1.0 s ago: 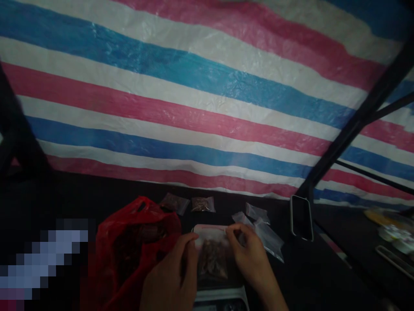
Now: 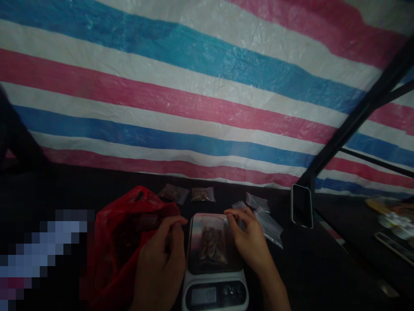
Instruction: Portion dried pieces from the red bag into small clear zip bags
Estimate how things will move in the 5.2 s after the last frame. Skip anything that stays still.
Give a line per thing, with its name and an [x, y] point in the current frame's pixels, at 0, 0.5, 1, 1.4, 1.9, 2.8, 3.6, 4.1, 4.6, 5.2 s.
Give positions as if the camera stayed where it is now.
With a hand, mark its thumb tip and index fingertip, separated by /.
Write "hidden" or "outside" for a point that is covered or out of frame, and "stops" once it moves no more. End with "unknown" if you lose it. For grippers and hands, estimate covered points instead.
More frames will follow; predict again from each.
small clear zip bag of dried pieces: [212, 242] [208, 243] [187, 230] [179, 231] [177, 225] [190, 186] [187, 198] stops
small clear zip bag: [269, 225] [269, 225] [269, 225] [269, 225] [269, 225] [269, 225] [266, 227] [175, 251] [74, 253] [95, 252]
red plastic bag: [128, 244] [128, 244] [128, 244] [128, 244] [128, 244] [128, 244] [128, 244] [128, 244] [136, 243] [150, 238]
left hand: [177, 224]/[186, 226] [180, 227]/[189, 229] [177, 214]/[183, 218] [171, 217]/[179, 220] [170, 219]/[178, 219] [159, 243]/[174, 218] unknown
right hand: [228, 212]/[222, 212] [216, 214]/[211, 219] [193, 212]/[198, 206] [188, 210]/[193, 202] [177, 214]/[184, 203] [200, 174]/[198, 170] [262, 209]/[257, 212] [188, 240]/[174, 248] [148, 254]/[128, 253] outside

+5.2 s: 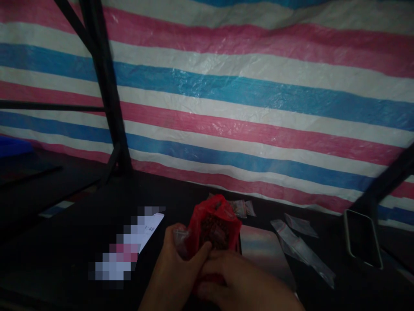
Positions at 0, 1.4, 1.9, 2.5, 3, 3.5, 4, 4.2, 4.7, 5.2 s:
small clear zip bag: [180, 239] [179, 233] [190, 239] [183, 234] [180, 227] [177, 222] [195, 232] [192, 234] [186, 230] [185, 237]
red plastic bag: [212, 238] [204, 246] stops
small clear scoop cup: hidden [210, 233] [202, 233] [199, 225] [210, 233] [213, 229] [204, 227] [202, 226] [196, 223] [203, 225]
left hand: [204, 238]/[186, 229] [194, 228]/[188, 219] [200, 240]/[205, 225] [195, 234]/[199, 217] [189, 217]/[190, 228] [189, 212]/[184, 208] [200, 234]/[204, 215] [199, 235]/[203, 215] [197, 232]/[200, 211] [199, 231]/[203, 217]
right hand: [207, 292]/[192, 291] [209, 244]/[204, 232] [212, 243]/[195, 231] [213, 228]/[191, 225] [222, 241]/[208, 230] [215, 239]/[209, 230] [212, 235]/[197, 224] [212, 235]/[186, 227] [210, 225]/[188, 219] [208, 238]/[180, 234]

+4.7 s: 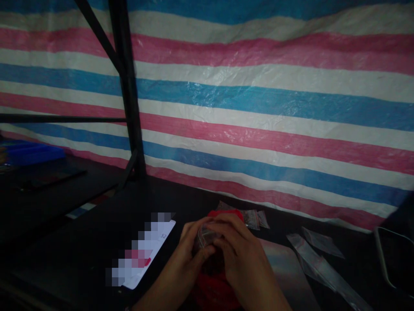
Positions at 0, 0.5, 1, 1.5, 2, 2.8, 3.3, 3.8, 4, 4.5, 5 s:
small clear zip bag: [202, 241] [200, 249] [188, 232] [195, 252] [190, 243] [202, 254] [196, 240] [193, 235] [191, 235] [188, 242] [188, 242]
small clear scoop cup: [210, 233] [216, 236] [222, 238] [231, 255] [220, 250] [217, 241] [215, 234] [219, 240] [221, 242] [220, 250] [221, 249]
left hand: [211, 243]/[212, 220] [212, 242]/[215, 227] [197, 227]/[193, 218] [207, 262]/[203, 240] [203, 249]/[195, 225] [206, 251]/[209, 232] [203, 240]/[201, 228] [203, 242]/[201, 225] [202, 241]/[200, 225] [201, 247]/[199, 229] [200, 251]/[198, 229]
right hand: [224, 237]/[202, 228] [222, 251]/[195, 245] [231, 246]/[215, 239] [244, 270]/[220, 247] [235, 269]/[212, 244] [217, 259]/[188, 245] [225, 244]/[208, 229] [233, 252]/[215, 238] [229, 251]/[215, 239] [229, 262]/[216, 248] [219, 256]/[211, 247]

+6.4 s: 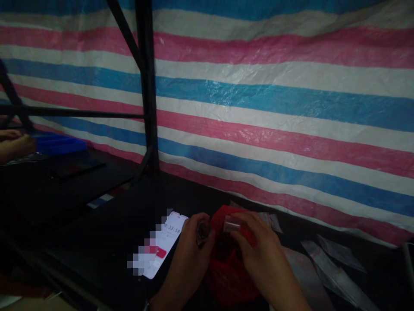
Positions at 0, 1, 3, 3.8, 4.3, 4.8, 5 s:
small clear zip bag: [202, 232] [250, 248] [295, 277] [271, 276] [204, 242] [221, 243] [224, 246]
small clear scoop cup: [232, 225] hidden [237, 246] [237, 246] [235, 244] [238, 244] [239, 245]
right hand: [235, 232]/[224, 219] [254, 257]/[243, 238] [307, 250]/[301, 256] [281, 270]/[279, 279] [237, 251]/[228, 242] [241, 256]/[227, 235] [239, 255]/[227, 237]

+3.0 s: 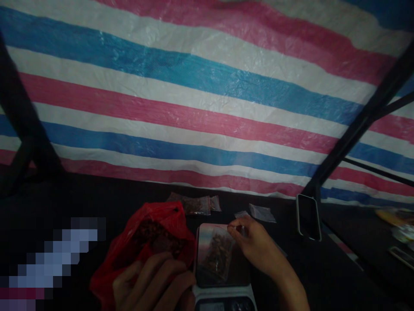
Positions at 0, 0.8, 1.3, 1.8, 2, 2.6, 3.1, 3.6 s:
small clear zip bag: [217, 253] [182, 267] [99, 260] [141, 248] [148, 249] [149, 246] [141, 243] [131, 241]
small clear scoop cup: [162, 244] [162, 244] [161, 242] [155, 244] [161, 243] [164, 245] [168, 238] hidden
right hand: [229, 225]/[226, 232] [177, 264]/[170, 276] [161, 250]/[150, 244] [156, 256]/[139, 239] [158, 255]/[144, 240] [163, 261]/[145, 247] [179, 248]/[157, 237] [145, 254]/[135, 235]

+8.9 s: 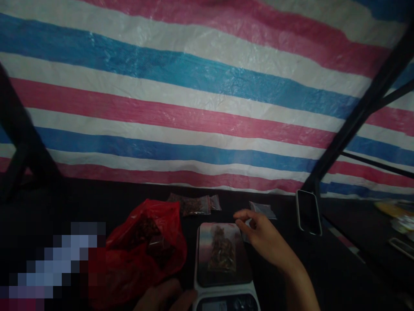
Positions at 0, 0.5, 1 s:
small clear zip bag: [222, 251] [222, 249] [198, 246]
right hand: [237, 220]/[232, 219] [233, 222]/[228, 221] [208, 228]/[210, 228]

